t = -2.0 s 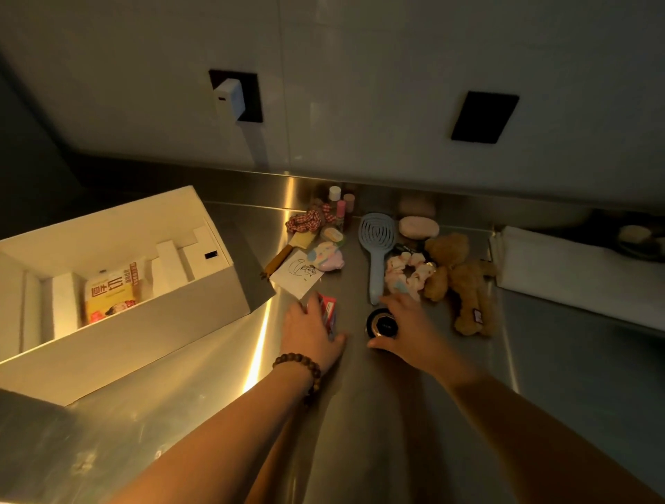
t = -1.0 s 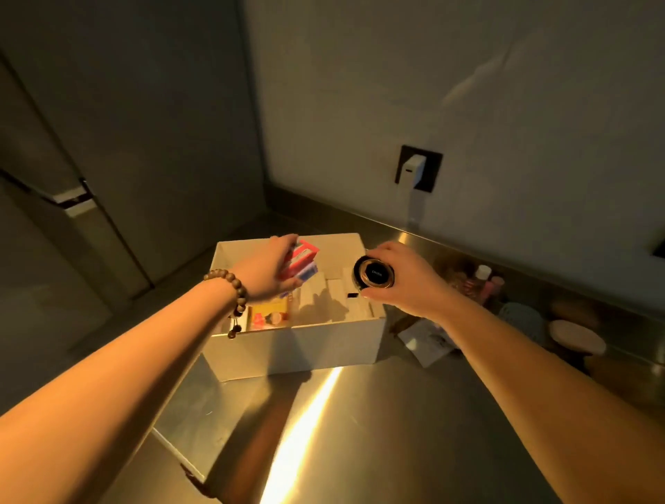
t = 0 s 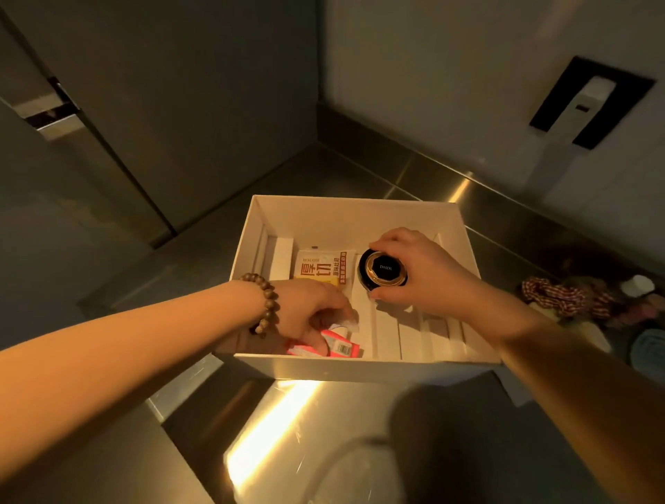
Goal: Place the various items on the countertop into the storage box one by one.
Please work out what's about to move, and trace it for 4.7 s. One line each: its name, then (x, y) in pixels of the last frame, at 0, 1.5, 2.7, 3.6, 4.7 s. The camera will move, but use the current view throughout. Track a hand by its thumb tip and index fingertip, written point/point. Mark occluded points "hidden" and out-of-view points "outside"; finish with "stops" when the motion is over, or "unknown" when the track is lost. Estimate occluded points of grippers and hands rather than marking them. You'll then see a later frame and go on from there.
red-pink flat packet: (330, 346) (316, 344) stops
round black compact: (383, 269) (314, 265) stops
pastel multicolored puff: (593, 380) (593, 380) (593, 380) (595, 375) (635, 363)
small yellow-green case: (602, 344) (602, 344) (602, 344) (606, 342) (645, 336)
left hand: (332, 341)/(346, 318) (277, 246)/(290, 202) (643, 390)/(624, 301) (604, 397)/(578, 335) (646, 392)/(611, 314)
right hand: (367, 291)/(364, 242) (328, 288)/(308, 263) outside (616, 362)/(605, 330) (629, 346)/(625, 322)

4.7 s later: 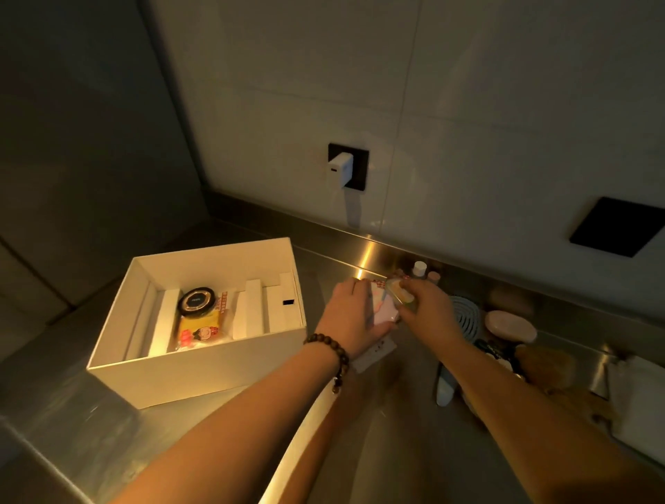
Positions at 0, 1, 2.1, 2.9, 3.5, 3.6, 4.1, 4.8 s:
pastel multicolored puff: (381, 304) (168, 275) (166, 276) (192, 331) (191, 337) stops
small yellow-green case: (399, 291) (239, 287) (231, 295) hidden hidden hidden (237, 296) (237, 296)
left hand: (395, 322)/(373, 281) (185, 292)/(172, 249) (178, 296)/(178, 251) (151, 300)/(143, 261) (163, 286)/(150, 253) (172, 282)/(159, 251) (309, 286)/(297, 251) (418, 279)/(412, 255)
right hand: (394, 300)/(391, 286) (228, 296)/(234, 270) (224, 299)/(216, 283) (197, 325)/(210, 315) (194, 294)/(206, 290) (201, 283)/(214, 266) (340, 285)/(345, 266) (435, 293)/(439, 274)

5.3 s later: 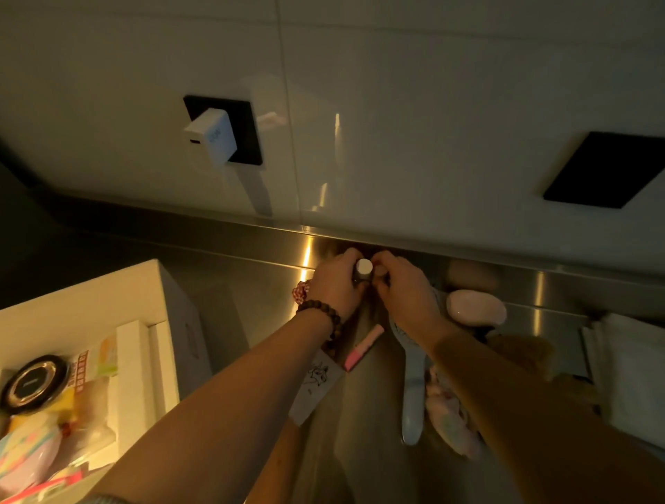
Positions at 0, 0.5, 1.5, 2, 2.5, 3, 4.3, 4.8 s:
small clear bottle with white cap: (364, 271) (315, 226) (137, 315) stops
dusty-rose cosmetic tube: (379, 272) (342, 238) (129, 299) (123, 328) (140, 345) (145, 339) stops
bright pink lip gloss tube: (364, 347) (364, 347) (364, 347) (364, 347) (364, 347) (364, 347) (124, 338) (137, 362)
left hand: (366, 277)/(363, 263) (325, 235)/(314, 218) (149, 313)/(141, 310) (125, 319)/(119, 314) (60, 341)/(53, 298) (66, 364)/(54, 314) (59, 397)/(40, 349) (54, 402)/(36, 352)
right hand: (377, 274)/(370, 261) (334, 239)/(334, 218) (112, 298)/(113, 275) (110, 327)/(108, 317) (119, 324)/(137, 329) (222, 290)/(217, 283) (105, 341)/(91, 345) (117, 341)/(108, 363)

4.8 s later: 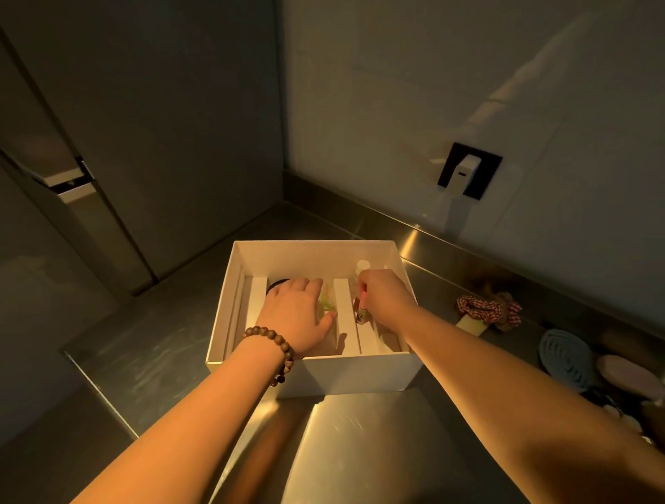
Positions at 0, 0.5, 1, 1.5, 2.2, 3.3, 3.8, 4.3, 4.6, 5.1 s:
light blue hairbrush: (568, 364) (568, 364) (568, 364) (568, 364) (552, 396) (479, 269) (301, 325) (312, 346) stops
yellow comb with brown handle: (471, 326) (471, 326) (471, 326) (471, 326) (477, 366) (363, 209) (279, 231) (309, 251) (323, 244) (310, 266)
left hand: (335, 306)/(323, 272) (360, 294)/(344, 260) (502, 316)/(485, 272) (492, 369)/(466, 326) (470, 393)/(469, 369) (360, 234)/(347, 231) (259, 250)/(253, 243) (288, 263)/(285, 259) (301, 262)/(300, 256) (285, 246)/(274, 201)
right hand: (365, 285)/(358, 297) (388, 279)/(387, 258) (567, 335)/(562, 329) (534, 387)/(558, 352) (530, 417)/(559, 390) (490, 300)/(488, 276) (333, 325)/(319, 307) (351, 358)/(333, 340) (317, 257)/(314, 254) (320, 271)/(316, 272)

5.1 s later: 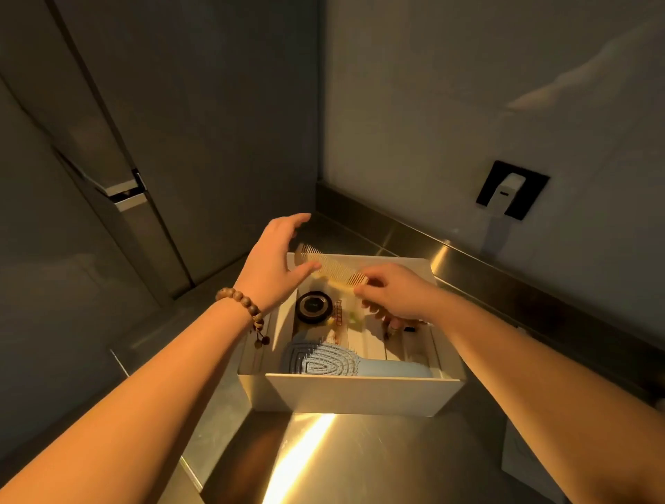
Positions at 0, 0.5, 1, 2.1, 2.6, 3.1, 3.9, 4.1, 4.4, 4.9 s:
yellow comb with brown handle: (341, 281) (338, 321) (343, 333) stops
pale floral scrunchie: outside outside outside outside outside (592, 492) (559, 426) (579, 431) (617, 415) (620, 398)
red checked scrunchie with plush charm: (530, 352) (530, 352) (530, 352) (530, 352) (530, 352) (530, 352) (530, 352) (530, 352) (530, 352) (506, 328)
white printed sachet: (530, 461) (530, 461) (530, 461) (530, 461) (530, 461) (530, 461) (535, 411) (534, 413) (560, 354) (537, 360)
left hand: (319, 261)/(310, 217) (313, 306)/(317, 304) (312, 311)/(318, 301) (488, 329)/(467, 289) (598, 486)/(581, 417) outside/(573, 452) (541, 444)/(553, 403) (532, 421)/(545, 400) (561, 358)/(567, 347) (551, 388)/(545, 347)
right hand: (352, 288)/(347, 288) (357, 325)/(345, 320) (354, 326)/(347, 321) (528, 345)/(526, 315) outside outside/(631, 480) (579, 449)/(581, 417) (586, 442)/(588, 416) (618, 425)/(620, 403) (613, 407)/(614, 387)

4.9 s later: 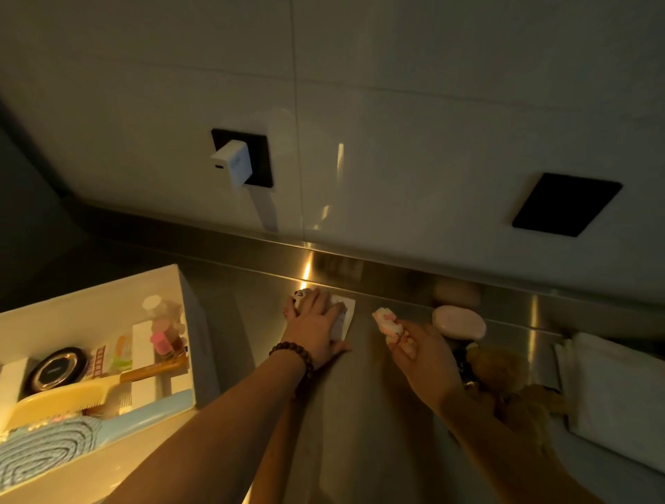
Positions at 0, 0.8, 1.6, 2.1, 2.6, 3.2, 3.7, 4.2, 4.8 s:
pale floral scrunchie: (393, 329) (383, 321) (11, 350) outside stops
red checked scrunchie with plush charm: (304, 298) (326, 286) outside outside outside (37, 358) (15, 352) stops
white printed sachet: (341, 317) (331, 297) outside outside outside outside outside (83, 364) (86, 382)
left hand: (350, 341)/(342, 302) (322, 310)/(327, 279) outside outside outside outside outside (22, 349)/(37, 334) (97, 379)/(93, 330)
right hand: (391, 339)/(394, 318) (382, 330)/(381, 309) (34, 351)/(22, 320) (23, 355)/(8, 313) (3, 332)/outside (65, 355)/(65, 349) outside (80, 348)/(94, 330) (93, 379)/(85, 343)

